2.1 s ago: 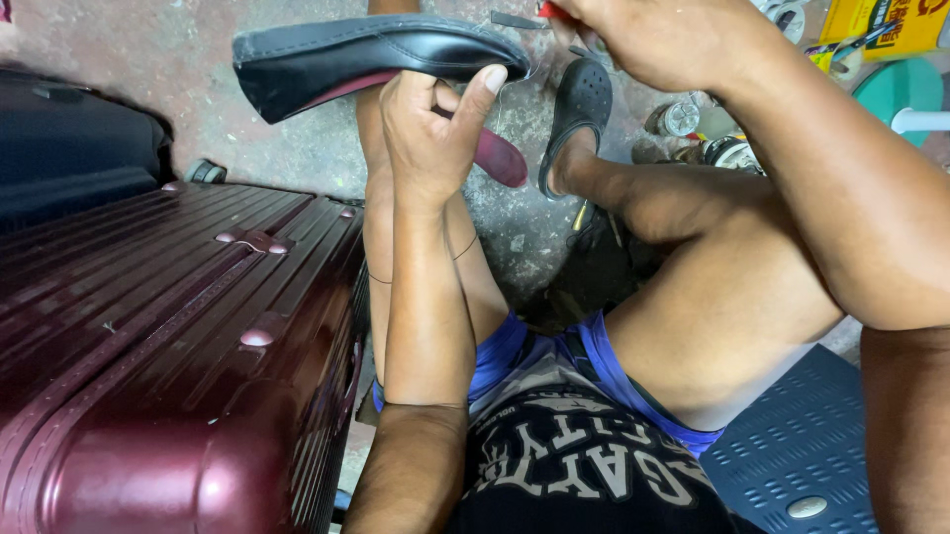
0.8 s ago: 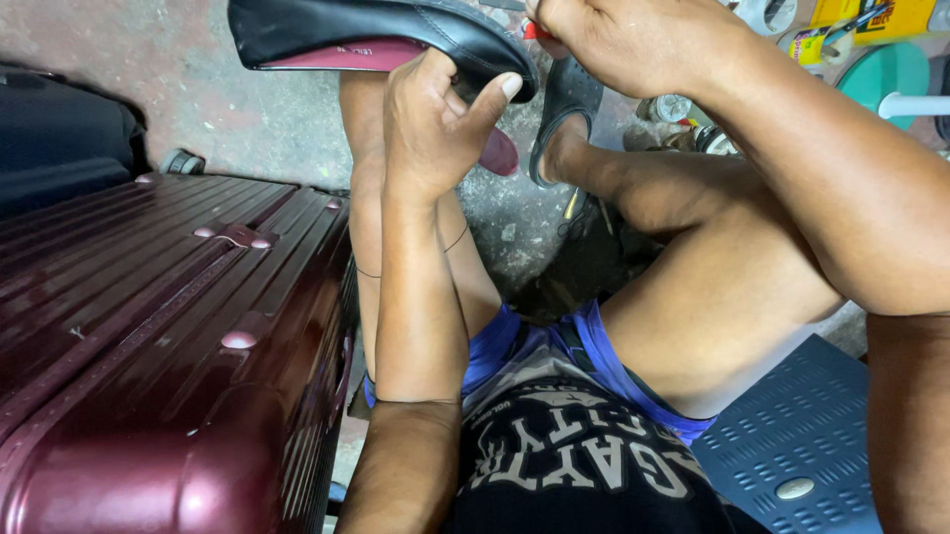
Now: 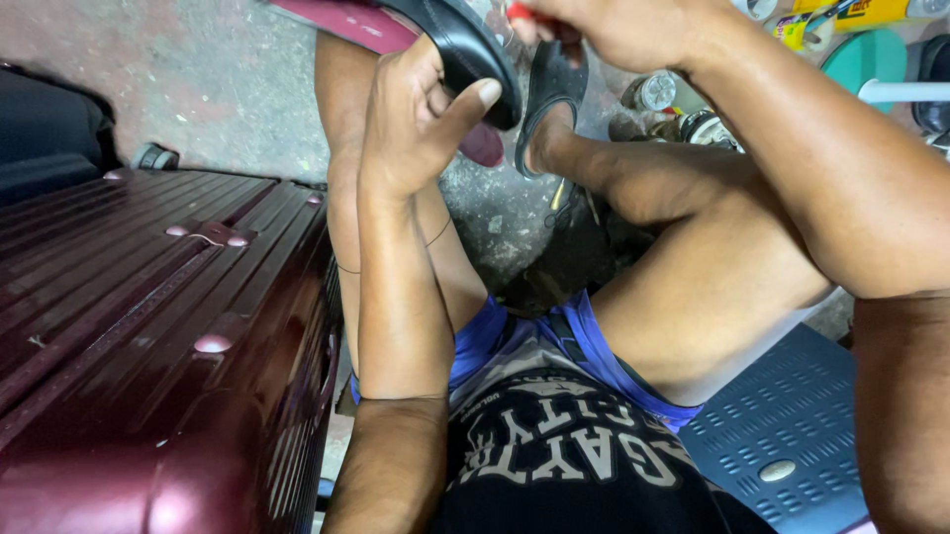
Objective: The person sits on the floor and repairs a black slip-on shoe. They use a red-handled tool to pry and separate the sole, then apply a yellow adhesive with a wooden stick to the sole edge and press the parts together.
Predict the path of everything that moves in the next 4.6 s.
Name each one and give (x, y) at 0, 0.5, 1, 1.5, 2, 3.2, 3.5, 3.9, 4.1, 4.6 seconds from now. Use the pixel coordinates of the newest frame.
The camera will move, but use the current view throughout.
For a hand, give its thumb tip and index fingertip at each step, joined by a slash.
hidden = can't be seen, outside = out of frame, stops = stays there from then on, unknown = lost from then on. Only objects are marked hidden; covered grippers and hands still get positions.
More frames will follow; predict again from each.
black slip-on shoe: (430, 33) (449, 43) (285, 26) (290, 54) (244, 64) outside outside (401, 533) (399, 527) (395, 509)
red-handled tool: (520, 12) (550, 3) (520, 50) (526, 30) (511, 79) (525, 476) (510, 490) (498, 482) (496, 477) (488, 472)
left hand: (487, 90)/(479, 85) (470, 73)/(475, 71) (500, 61)/(456, 54) (487, 64)/(443, 103) (495, 138)/(460, 126) outside outside outside outside (470, 515)/outside
right hand: outside/(532, 45) (545, 21)/(530, 36) (513, 22)/(536, 76) (536, 10)/(547, 57) (496, 48)/(524, 86) (513, 497)/(524, 462) (526, 493)/(519, 464) (515, 474)/(515, 454) (515, 469)/(515, 452) (504, 464)/(506, 447)

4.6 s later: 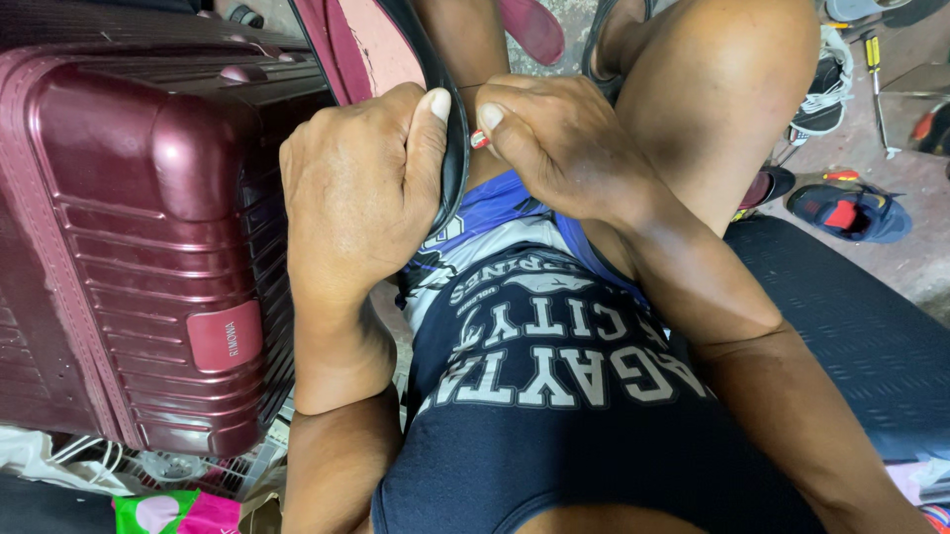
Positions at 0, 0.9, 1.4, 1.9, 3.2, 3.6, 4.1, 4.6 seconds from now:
black slip-on shoe: (386, 65) (385, 55) (391, 59) (420, 86) (525, 22) outside outside outside
red-handled tool: (479, 139) (474, 145) (477, 134) (488, 122) (633, 44) (593, 43) outside (761, 51)
left hand: (445, 90)/(419, 145) (434, 70)/(407, 124) (444, 85)/(417, 136) (455, 132)/(420, 169) (457, 99)/(536, 4) (525, 82)/outside (363, 10)/outside outside
right hand: (493, 117)/(502, 134) (483, 120)/(496, 142) (487, 105)/(494, 129) (501, 91)/(510, 121) (551, 89)/(616, 38) (543, 84)/(606, 25) outside (826, 11)/(781, 8)

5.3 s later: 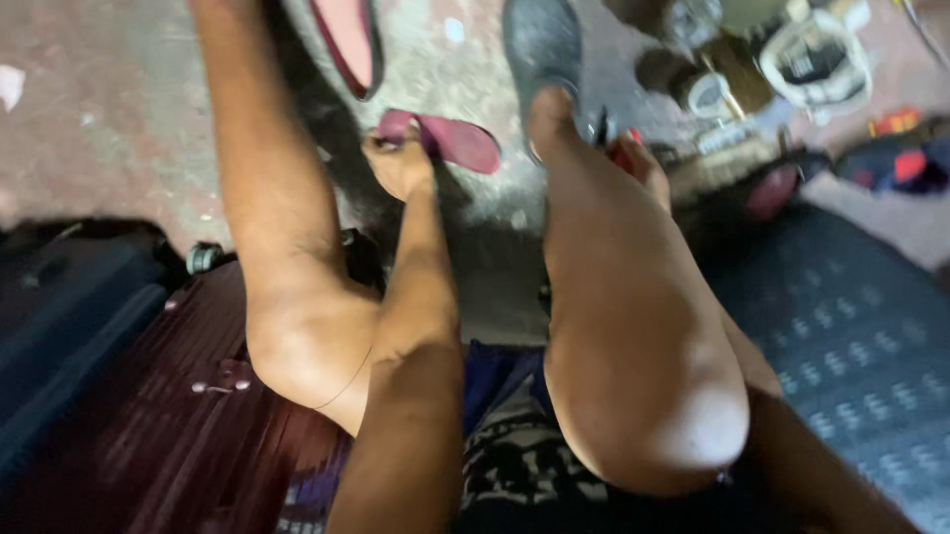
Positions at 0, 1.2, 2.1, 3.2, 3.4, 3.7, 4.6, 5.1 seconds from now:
red-handled tool: (632, 138) (606, 128) (591, 102) stops
maroon insole: (441, 139) (352, 41) stops
left hand: (413, 128)/(382, 136) (469, 58)/(479, 63) (509, 232)/(495, 226) (254, 274)/(197, 268) (315, 252)/(246, 228) (330, 256)/(264, 230) (325, 261)/(263, 241) (352, 244)/(295, 228)
right hand: (633, 148)/(620, 164) (612, 116)/(596, 113) (612, 168)/(575, 178) (603, 408)/(519, 340) (635, 441)/(531, 353) (681, 410)/(564, 328) (617, 201)/(557, 198) (570, 211)/(556, 188)

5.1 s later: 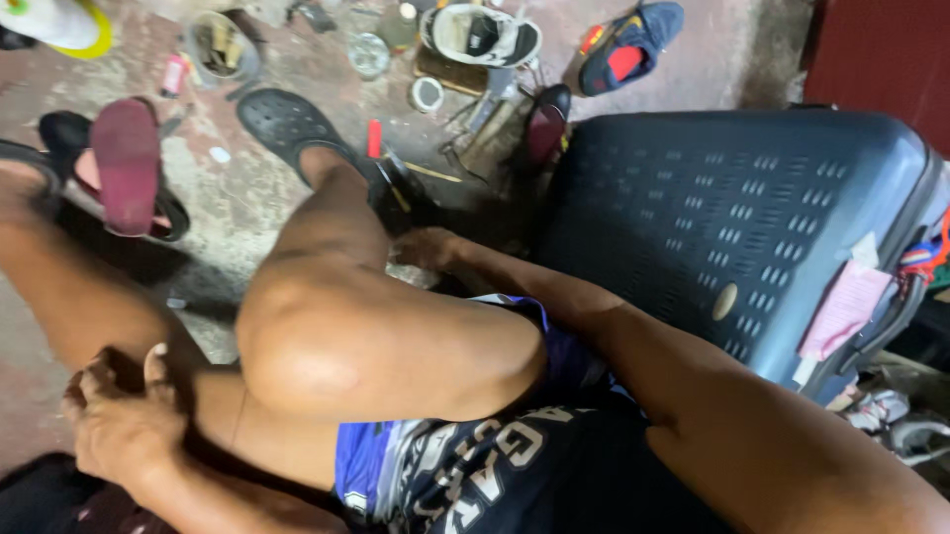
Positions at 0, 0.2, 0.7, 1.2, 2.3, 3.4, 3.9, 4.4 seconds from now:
black slip-on shoe: (545, 129) (545, 129) (545, 129) (536, 154) outside (115, 309) (156, 296) (135, 316)
maroon insole: (545, 133) (545, 133) (545, 133) (537, 155) outside (89, 326) hidden hidden
left hand: (166, 353)/(104, 362) (189, 355)/(130, 354) (202, 373)/(132, 367) (205, 372)/(133, 369) outside (89, 386)/(51, 399) (122, 314)/(133, 278) (78, 324)/(93, 282)
right hand: (388, 241)/(377, 228) (402, 276)/(391, 267) (424, 264)/(424, 253) (496, 207)/(494, 181) (58, 473)/(0, 477) (5, 256)/outside (19, 282)/(41, 285) (16, 333)/(31, 306)

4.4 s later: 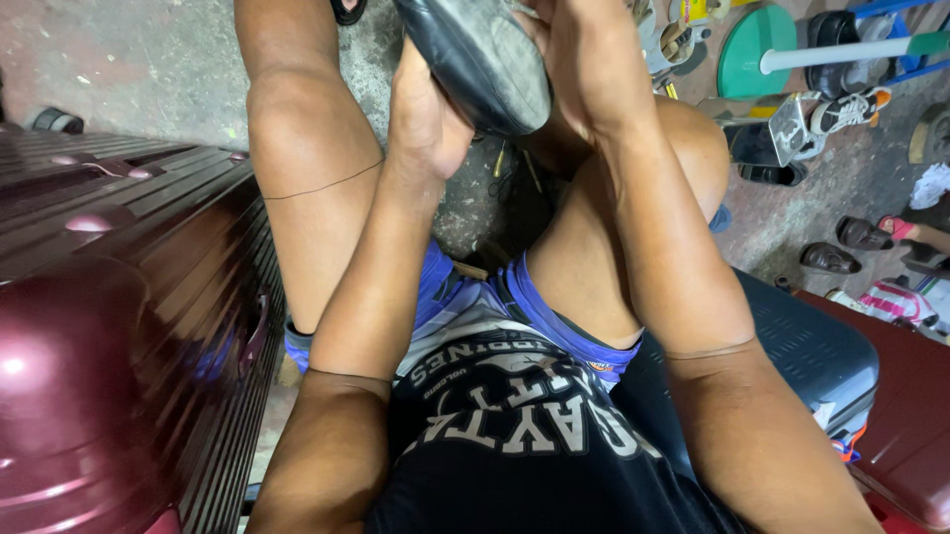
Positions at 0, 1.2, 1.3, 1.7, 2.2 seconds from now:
black slip-on shoe: (478, 56) (443, 20) (443, 21) (473, 13) (528, 21)
left hand: (416, 20)/(468, 6) (436, 28)/(453, 6) (442, 28)/(452, 5) (456, 33)/(452, 29) (495, 45)/(474, 30)
right hand: outside (444, 65)/outside (446, 64)/outside (491, 19)/outside outside

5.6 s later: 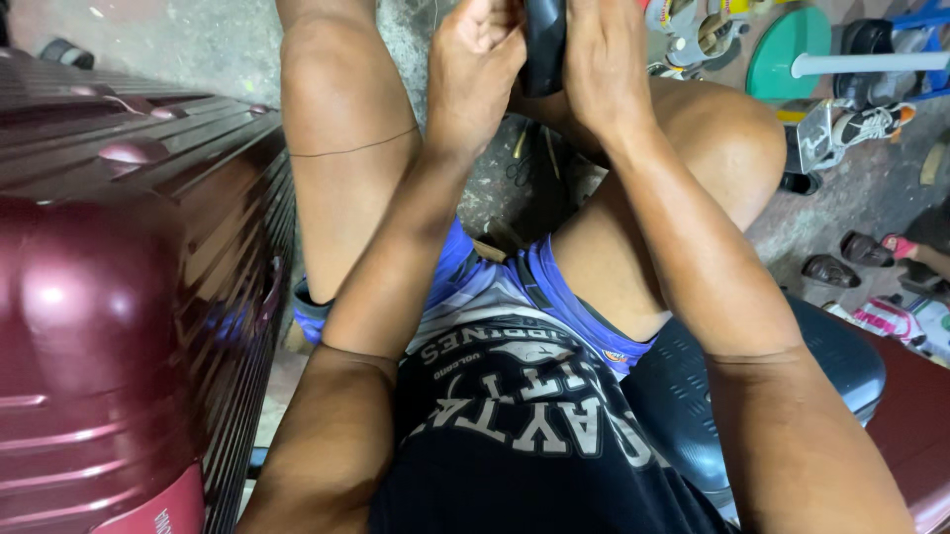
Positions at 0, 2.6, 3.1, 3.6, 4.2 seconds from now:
black slip-on shoe: (543, 42) (552, 32) (564, 66) (549, 35) outside
maroon insole: hidden (513, 79) (537, 124) (562, 100) (503, 115)
left hand: (535, 17)/(536, 1) (527, 10)/(530, 9) (552, 45)/(565, 11) (578, 26)/outside (497, 34)/(513, 3)
right hand: outside/(577, 0) (604, 13)/(587, 16) (545, 16)/(550, 18) unknown

